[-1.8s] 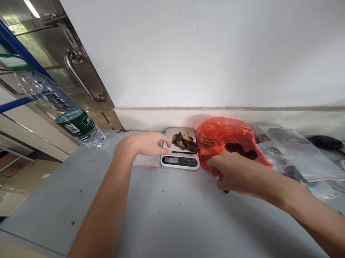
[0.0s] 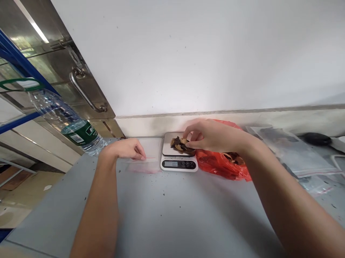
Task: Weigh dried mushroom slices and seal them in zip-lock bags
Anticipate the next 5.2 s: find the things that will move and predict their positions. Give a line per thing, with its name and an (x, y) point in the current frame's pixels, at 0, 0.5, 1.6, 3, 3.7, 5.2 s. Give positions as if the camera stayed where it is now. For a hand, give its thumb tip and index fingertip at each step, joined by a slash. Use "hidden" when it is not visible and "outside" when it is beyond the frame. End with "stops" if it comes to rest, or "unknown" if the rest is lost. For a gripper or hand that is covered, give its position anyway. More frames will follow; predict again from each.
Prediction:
clear zip-lock bag: (147, 155) (148, 150) (168, 137) (159, 146) (165, 145) (156, 150)
left hand: (143, 161)/(141, 164) (157, 142)/(152, 146) (180, 158)/(175, 109) (169, 158)/(165, 137) (177, 158)/(176, 140) (170, 153)/(169, 141)
right hand: (190, 148)/(186, 146) (164, 141)/(173, 140) (169, 144)/(163, 124) (188, 152)/(182, 150) (189, 145)/(182, 146) (179, 149)/(176, 151)

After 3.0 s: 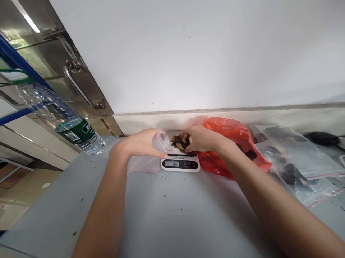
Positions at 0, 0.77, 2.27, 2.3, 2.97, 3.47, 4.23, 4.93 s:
clear zip-lock bag: (160, 145) (166, 144) (157, 149) (157, 149) (165, 149) (162, 148) (168, 144) (187, 140)
portion of dried mushroom slices: (181, 141) (182, 141) (180, 142) (180, 142) (183, 131) (159, 157) (167, 160) (192, 153)
left hand: (170, 158)/(166, 136) (179, 159)/(177, 139) (172, 153)/(170, 139) (172, 153)/(170, 139) (181, 158)/(177, 146) (183, 149)/(175, 138) (182, 122)/(187, 115) (188, 122)/(184, 124)
right hand: (190, 151)/(183, 149) (192, 145)/(184, 145) (180, 148)/(177, 151) (181, 148)/(178, 151) (181, 138)/(178, 131) (174, 136)/(169, 133) (182, 128)/(188, 126) (204, 126)/(211, 127)

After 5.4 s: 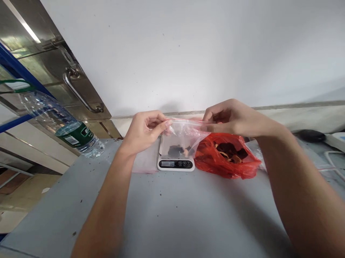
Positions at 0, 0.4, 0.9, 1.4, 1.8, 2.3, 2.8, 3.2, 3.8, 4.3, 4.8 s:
clear zip-lock bag: (182, 139) (181, 141) (180, 140) (184, 147) (185, 149) (186, 145) (177, 141) (176, 140) (180, 141) (201, 130) (326, 112)
portion of dried mushroom slices: (178, 152) (177, 154) (176, 153) (178, 159) (180, 160) (182, 157) (175, 154) (173, 154) (178, 151) (188, 139) (289, 115)
left hand: (176, 124)/(172, 131) (179, 125)/(179, 131) (177, 124)/(180, 133) (184, 126)/(182, 141) (185, 127)/(180, 144) (182, 126)/(182, 136) (174, 122)/(172, 133) (170, 120)/(169, 131) (190, 129)/(186, 129) (188, 133)/(189, 132) (226, 127)/(217, 138)
right hand: (196, 132)/(211, 133) (190, 130)/(204, 133) (185, 129)/(199, 133) (181, 133)/(191, 137) (178, 134)/(188, 138) (185, 131)/(193, 136) (187, 128)/(195, 133) (190, 127)/(197, 132) (190, 136)/(197, 141) (209, 136)/(203, 130) (318, 109)/(286, 108)

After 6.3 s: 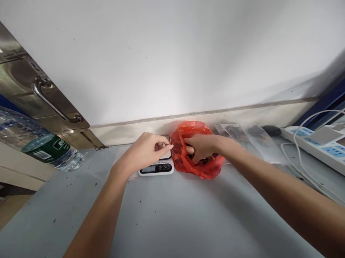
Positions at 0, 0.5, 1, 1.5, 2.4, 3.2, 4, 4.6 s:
portion of dried mushroom slices: hidden hidden hidden (192, 150) hidden (169, 134) (149, 149) (151, 148)
left hand: (170, 147)/(159, 157) (167, 147)/(155, 155) (167, 147)/(155, 155) (167, 148)/(156, 156) (164, 149)/(153, 156) (145, 145)/(145, 148) (150, 163)/(147, 148) (147, 152)/(144, 145)
right hand: (198, 163)/(192, 154) (205, 163)/(195, 156) (205, 162)/(193, 156) (204, 152)/(196, 156) unknown

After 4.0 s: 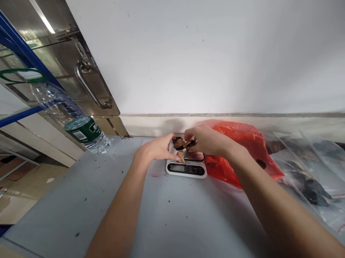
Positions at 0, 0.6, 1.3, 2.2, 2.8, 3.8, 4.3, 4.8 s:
portion of dried mushroom slices: (182, 145) (186, 145) (192, 147) stops
left hand: (180, 160)/(174, 143) (178, 148)/(173, 140) (178, 165)/(184, 151) (178, 152)/(185, 159) (187, 156)/(187, 159) (183, 145)/(182, 147) (186, 151)/(181, 152) (150, 175)/(150, 162)
right hand: (197, 151)/(186, 148) (201, 144)/(193, 143) (232, 133)/(227, 130) (225, 140)/(224, 136) (226, 139)/(222, 135) (196, 142)/(199, 139) (194, 136)/(198, 137) unknown

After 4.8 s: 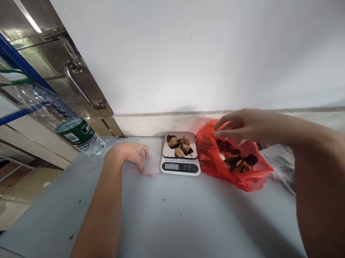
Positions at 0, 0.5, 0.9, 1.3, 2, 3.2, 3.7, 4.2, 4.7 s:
clear zip-lock bag: (149, 158) (149, 158) (147, 156) (147, 150) (167, 139) (159, 146) (145, 151) (161, 148) (170, 144)
portion of dried mushroom slices: (180, 145) (180, 145) (180, 145) (180, 145) (180, 145) (166, 141) (137, 157) (149, 164) (168, 162)
left hand: (143, 175)/(145, 162) (147, 179)/(147, 166) (145, 168)/(143, 169) (152, 144)/(149, 139) (179, 158)/(172, 116) (173, 158)/(170, 142) (158, 152)/(156, 136) (172, 157)/(171, 142) (189, 149)/(193, 136)

